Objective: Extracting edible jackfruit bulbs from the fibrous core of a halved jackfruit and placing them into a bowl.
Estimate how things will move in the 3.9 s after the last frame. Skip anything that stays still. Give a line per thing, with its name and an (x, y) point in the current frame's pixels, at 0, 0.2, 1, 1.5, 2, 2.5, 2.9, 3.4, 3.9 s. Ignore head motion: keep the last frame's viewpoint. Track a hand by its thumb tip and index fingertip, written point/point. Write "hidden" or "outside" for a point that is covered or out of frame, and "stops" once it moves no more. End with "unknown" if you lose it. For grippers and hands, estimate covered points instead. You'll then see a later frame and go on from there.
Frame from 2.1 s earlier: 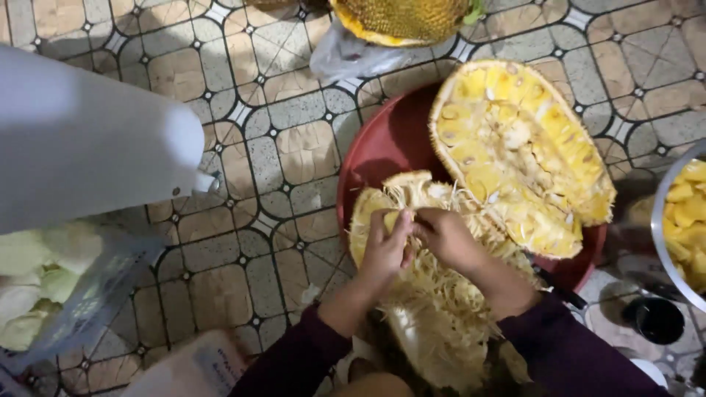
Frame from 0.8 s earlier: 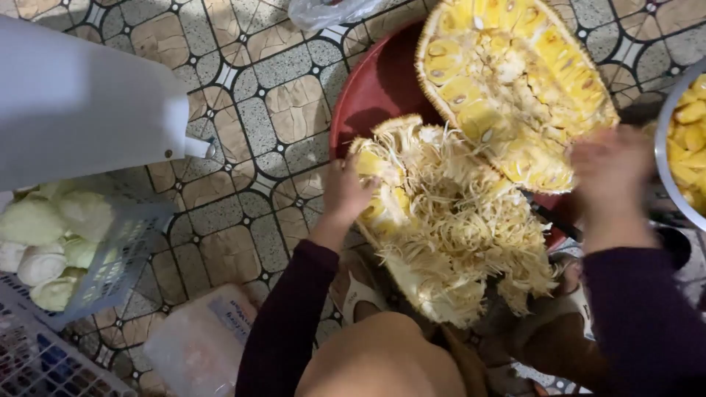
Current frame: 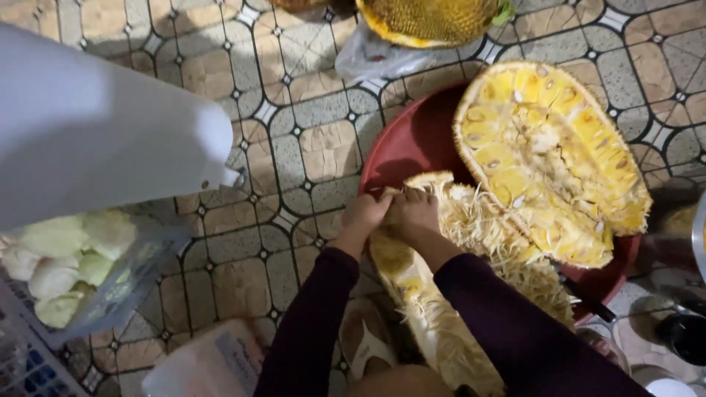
yellow jackfruit bulb: hidden hidden hidden hidden hidden (424, 227) (449, 218) (532, 171) (637, 265)
left hand: (392, 193)/(375, 211) (395, 191)/(377, 210) (393, 211)/(377, 211) (390, 208)/(377, 203) (396, 204)/(378, 202) (400, 234)/(381, 207) (391, 221)/(379, 202) (467, 174)/(445, 128) (678, 288)/(618, 202)
right hand: (388, 216)/(396, 201) (386, 235)/(393, 200) (384, 251)/(392, 217) (391, 251)/(401, 227) (403, 252)/(397, 219) (417, 248)/(415, 221) (444, 224)/(457, 203) (546, 174)/(533, 151) (644, 220)/(648, 218)

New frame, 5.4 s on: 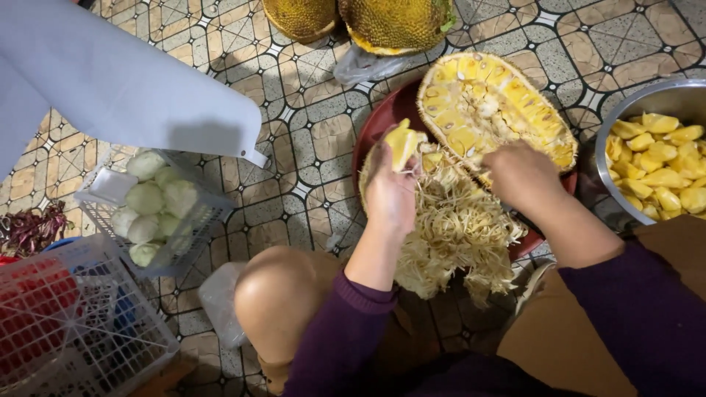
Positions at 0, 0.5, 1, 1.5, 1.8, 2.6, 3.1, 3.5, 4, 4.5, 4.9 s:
yellow jackfruit bulb: (404, 147) (432, 149) (430, 154) (423, 155) (428, 150) (425, 164) (436, 160) (368, 141) (478, 174) hidden hidden
yellow jackfruit bulb: hidden hidden hidden hidden (405, 135) hidden hidden (343, 135) (381, 145) (406, 153) (421, 157)
left hand: (385, 148)/(396, 135) (438, 157)/(426, 141) (432, 161)/(430, 148) (414, 151)/(426, 136) (419, 150)/(418, 129) (408, 157)/(424, 150) (424, 159)/(437, 151) (348, 137)/(355, 137) (472, 179)/(473, 175) (426, 172)/(424, 157) (435, 155)/(424, 153)
right hand: (495, 183)/(487, 171) (446, 166)/(446, 166) (447, 161)/(445, 163) (470, 146)/(474, 150) (468, 145)/(449, 136) (449, 156)/(444, 162) (444, 152)/(445, 157) (455, 172)/(446, 164) (465, 195)/(479, 162) (635, 165)/(636, 155) (556, 143)/(560, 132)

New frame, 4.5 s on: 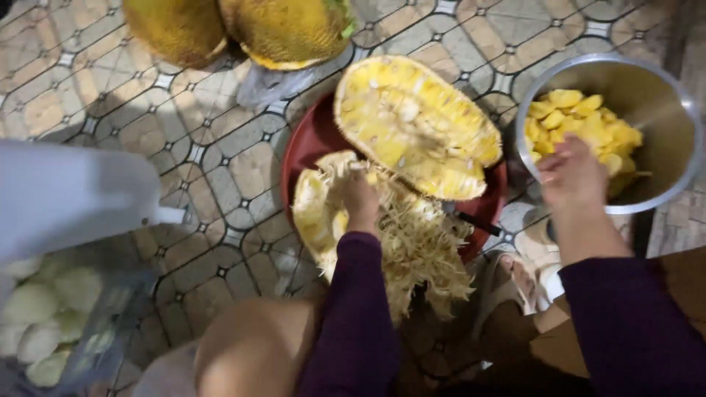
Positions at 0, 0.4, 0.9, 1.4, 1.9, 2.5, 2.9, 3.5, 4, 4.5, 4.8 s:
yellow jackfruit bulb: (338, 178) (357, 174) (361, 188) (361, 215) (354, 201) (355, 211) (358, 206) (324, 221) (410, 218) hidden hidden
left hand: (367, 186)/(360, 170) (370, 170)/(359, 169) (334, 178)/(358, 167) (328, 198)/(360, 199) (325, 197)/(347, 189) (360, 205)/(359, 203) (362, 205)/(359, 192) (304, 201)/(336, 188) (397, 197)/(392, 201) (309, 208)/(314, 201) (311, 167)/(306, 156)
right hand: (560, 150)/(559, 139) (484, 147)/(486, 134) (373, 200)/(378, 194) (398, 187)/(400, 197) (388, 211)/(377, 195) (407, 195)/(395, 175) (392, 191)/(396, 206) (399, 201)/(398, 194) (401, 194)/(390, 195) (554, 147)/(540, 140) (404, 199)/(403, 193)

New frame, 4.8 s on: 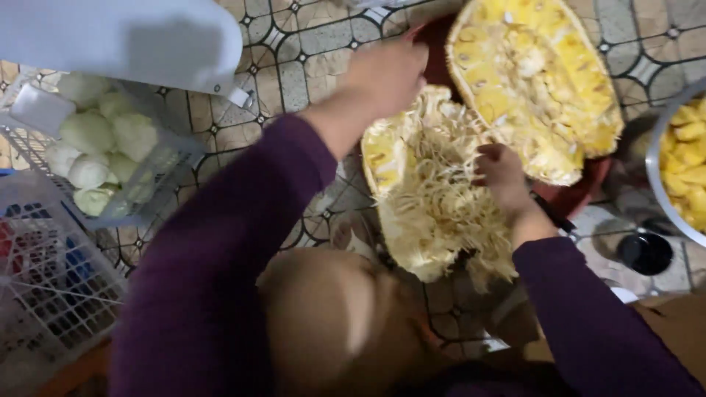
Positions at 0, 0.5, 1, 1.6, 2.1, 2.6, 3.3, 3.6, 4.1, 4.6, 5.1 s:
torn fibrous jackfruit half: (439, 185) (434, 179) (432, 183) (432, 180) (426, 175) (432, 172) (433, 175) (436, 179) (431, 176) (434, 182) (440, 184)
left hand: (417, 84)/(414, 69) (401, 164)/(407, 147) (397, 169)/(398, 149) (400, 172)/(378, 137) (393, 171)/(381, 137) (392, 190)/(401, 153) (405, 151)/(398, 144) (400, 145)/(397, 143) (393, 139)/(391, 138) (400, 150)/(394, 136) (393, 147)/(382, 133)
right hand: (480, 159)/(478, 152) (436, 157)/(435, 151) (455, 154)/(450, 147) (406, 144)/(414, 121) (409, 129)/(411, 112) (383, 196)/(406, 152) (395, 162)/(400, 153) (398, 159)/(404, 153) (400, 154)/(404, 155) (399, 165)/(409, 153) (399, 171)/(410, 153)

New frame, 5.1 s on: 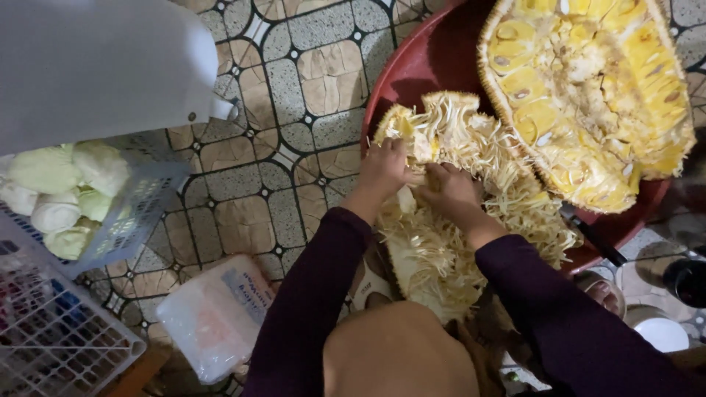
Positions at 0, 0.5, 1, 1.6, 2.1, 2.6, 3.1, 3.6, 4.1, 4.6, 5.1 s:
torn fibrous jackfruit half: (466, 207) (466, 207) (466, 202) (461, 206) (462, 211) (459, 207) (458, 206) (448, 207) (440, 203) stops
left hand: (409, 165)/(396, 147) (405, 163)/(404, 160) (395, 178)/(397, 154) (433, 185)/(365, 166) (419, 192)/(362, 163) (416, 188)/(362, 159) (416, 193)/(386, 156) (409, 172)/(405, 157) (401, 165)/(398, 152) (400, 161)/(359, 141) (394, 156)/(365, 140)
right hand: (417, 191)/(429, 167) (408, 191)/(418, 184) (399, 187)/(420, 174) (417, 172)/(406, 159) (407, 170)/(388, 163) (405, 171)/(378, 165) (413, 168)/(397, 156) (414, 158)/(417, 148) (403, 155)/(410, 147) (397, 123)/(398, 117) (399, 138)/(399, 124)

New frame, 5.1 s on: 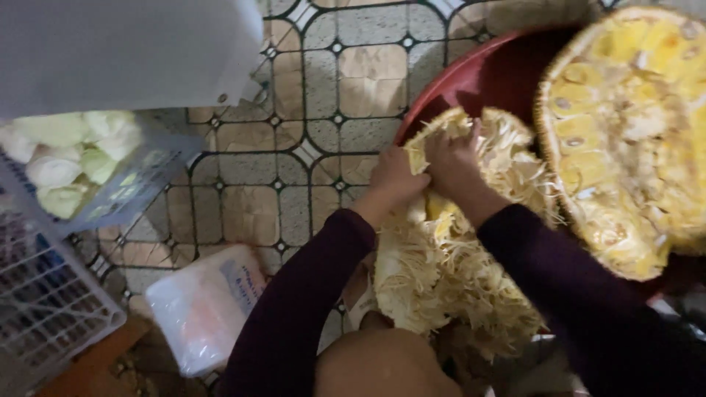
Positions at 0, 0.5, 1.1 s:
right hand: (432, 154)/(435, 140) (437, 169)/(433, 148) (432, 157)/(441, 149)

